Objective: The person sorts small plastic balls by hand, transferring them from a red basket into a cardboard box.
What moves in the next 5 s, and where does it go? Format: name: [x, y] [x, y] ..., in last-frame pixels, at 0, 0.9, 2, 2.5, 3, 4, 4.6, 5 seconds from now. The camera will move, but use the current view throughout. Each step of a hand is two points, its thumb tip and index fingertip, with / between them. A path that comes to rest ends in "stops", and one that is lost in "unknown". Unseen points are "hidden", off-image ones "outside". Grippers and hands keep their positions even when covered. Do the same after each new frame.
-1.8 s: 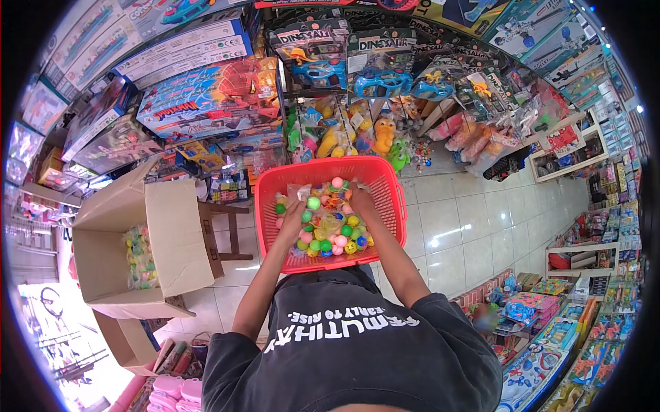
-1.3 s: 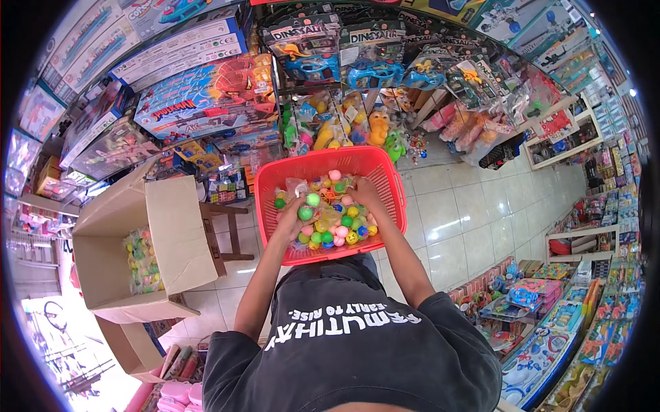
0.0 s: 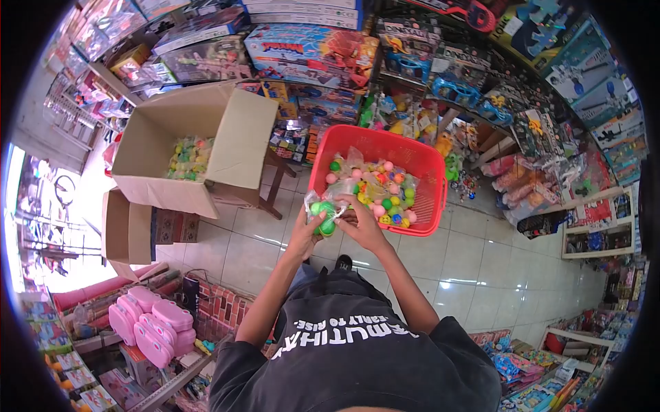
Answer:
bag of light green balls: [319, 213] [169, 225] [165, 128] [212, 142] [217, 147] [224, 143] [217, 149] [207, 159]
bag of green balls: [328, 224] [161, 221] [213, 124] [232, 136] [238, 138] hidden hidden hidden
left hand: [325, 213]/[318, 198] [161, 220]/[171, 207] [165, 130]/[172, 126] [213, 144]/[222, 141] [211, 154]/[221, 150] [220, 148]/[225, 141] [216, 152]/[225, 144] [207, 161]/[211, 156]
right hand: [338, 221]/[340, 202] [166, 223]/[163, 214] [218, 119]/[220, 116] [234, 131]/[233, 132] [237, 135]/[239, 135] [233, 151]/[238, 141] [235, 149]/[237, 139] [238, 150]/[240, 141]

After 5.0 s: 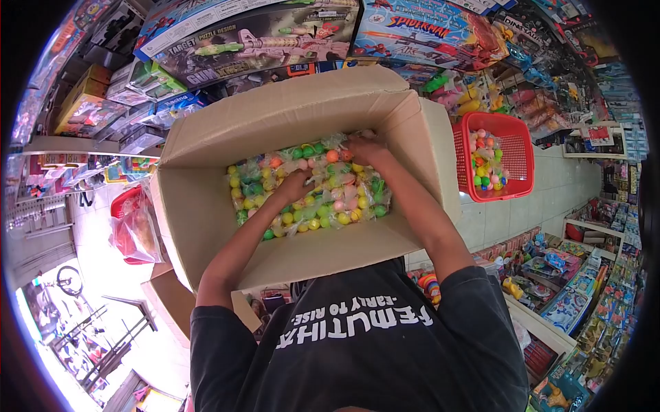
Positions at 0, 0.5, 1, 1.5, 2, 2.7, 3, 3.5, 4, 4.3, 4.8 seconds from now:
bag of light green balls: [311, 182] [324, 217] [323, 222] [325, 222] [325, 219] [321, 226] [321, 226] hidden hidden hidden hidden
left hand: [314, 185]/[311, 176] [328, 225]/[333, 207] [311, 234]/[320, 215] [312, 231]/[324, 216] [314, 231]/[323, 218] [287, 263]/[295, 241] [345, 321]/[360, 308] [372, 262]/[374, 256] [376, 247]/[373, 244] [412, 223]/[409, 222] [442, 200]/[440, 198]
right hand: [354, 157]/[343, 143] [340, 182]/[340, 171] [340, 223]/[331, 216] [344, 231]/[331, 221] [349, 229]/[332, 218] [352, 297]/[344, 287] [372, 311]/[361, 303] [404, 273]/[399, 270] [413, 274]/[410, 274] [435, 264]/[431, 264] [471, 217]/[466, 217]

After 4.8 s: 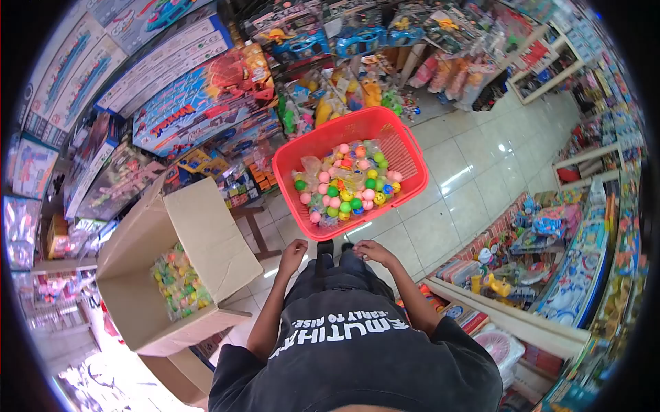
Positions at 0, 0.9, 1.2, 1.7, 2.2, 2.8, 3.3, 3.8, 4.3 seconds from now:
bag of pink balls: [305, 196] [305, 196] [306, 196] [314, 180] [323, 183] [321, 198] [307, 209] [304, 208] [308, 198]
bag of yellow balls: hidden [299, 170] [299, 170] [299, 170] [299, 170] [299, 170] [299, 179] [301, 179] [324, 178]
left hand: [305, 246]/[306, 243] [290, 196]/[287, 190] [292, 197]/[289, 192] [308, 188]/[299, 183] [332, 188]/[311, 177] [320, 199]/[314, 196] [297, 204]/[298, 198] [296, 207]/[291, 202] [305, 196]/[302, 189]
right hand: [357, 248]/[355, 250] [308, 189]/[303, 185] [315, 186]/[310, 182] [319, 172]/[315, 169] [330, 179]/[323, 176] [308, 166]/[303, 165] [303, 181]/[297, 170] [305, 175]/[301, 168] [329, 174]/[325, 167]

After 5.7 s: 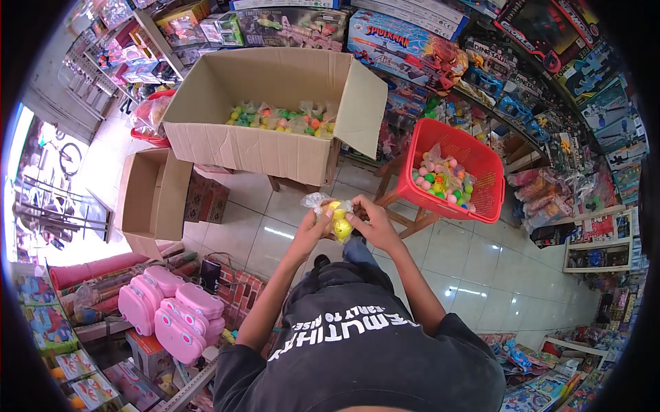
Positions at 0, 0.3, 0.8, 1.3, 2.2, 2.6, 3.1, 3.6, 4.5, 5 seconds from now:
bag of pink balls: [319, 206] [295, 190] [250, 107] [245, 82] [252, 92] [268, 109] [272, 124] [282, 133] [282, 142] [281, 144]
bag of yellow balls: [339, 220] [329, 195] [317, 126] [281, 92] [275, 140] [275, 143] [274, 146] hidden hidden hidden
left hand: [330, 212]/[334, 203] [297, 191]/[305, 184] [251, 106]/[261, 102] [244, 85]/[253, 83] [251, 93]/[258, 97] [269, 108]/[275, 111] [271, 126]/[277, 126] [277, 140]/[287, 133] [274, 149]/[284, 144] [274, 146]/[282, 141]
right hand: [349, 217]/[352, 210] [342, 194]/[340, 188] [331, 120]/[323, 118] [288, 95]/[295, 93] [279, 152]/[277, 148] [281, 157]/[276, 152] [281, 160]/[278, 155] [284, 140]/[288, 141] [285, 148]/[289, 142] [287, 150]/[290, 144]

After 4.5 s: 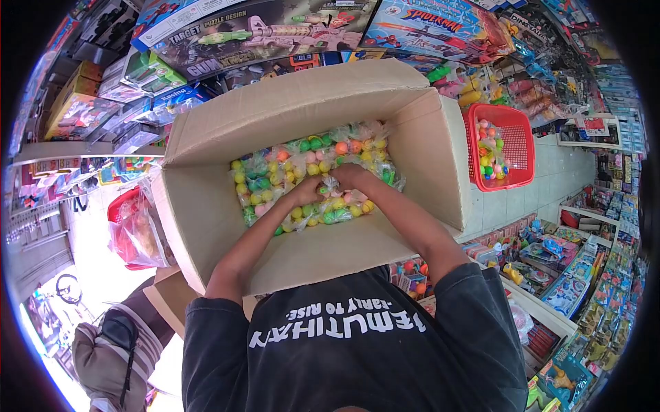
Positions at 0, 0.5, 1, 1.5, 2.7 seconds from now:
left hand: [325, 198]/[327, 183] [325, 197]/[327, 183] [325, 200]/[327, 183] [358, 200]/[360, 183] [392, 228]/[387, 224]
right hand: [340, 194]/[336, 181] [342, 193]/[338, 182] [344, 193]/[342, 184] [376, 192]/[373, 182] [425, 263]/[421, 263]

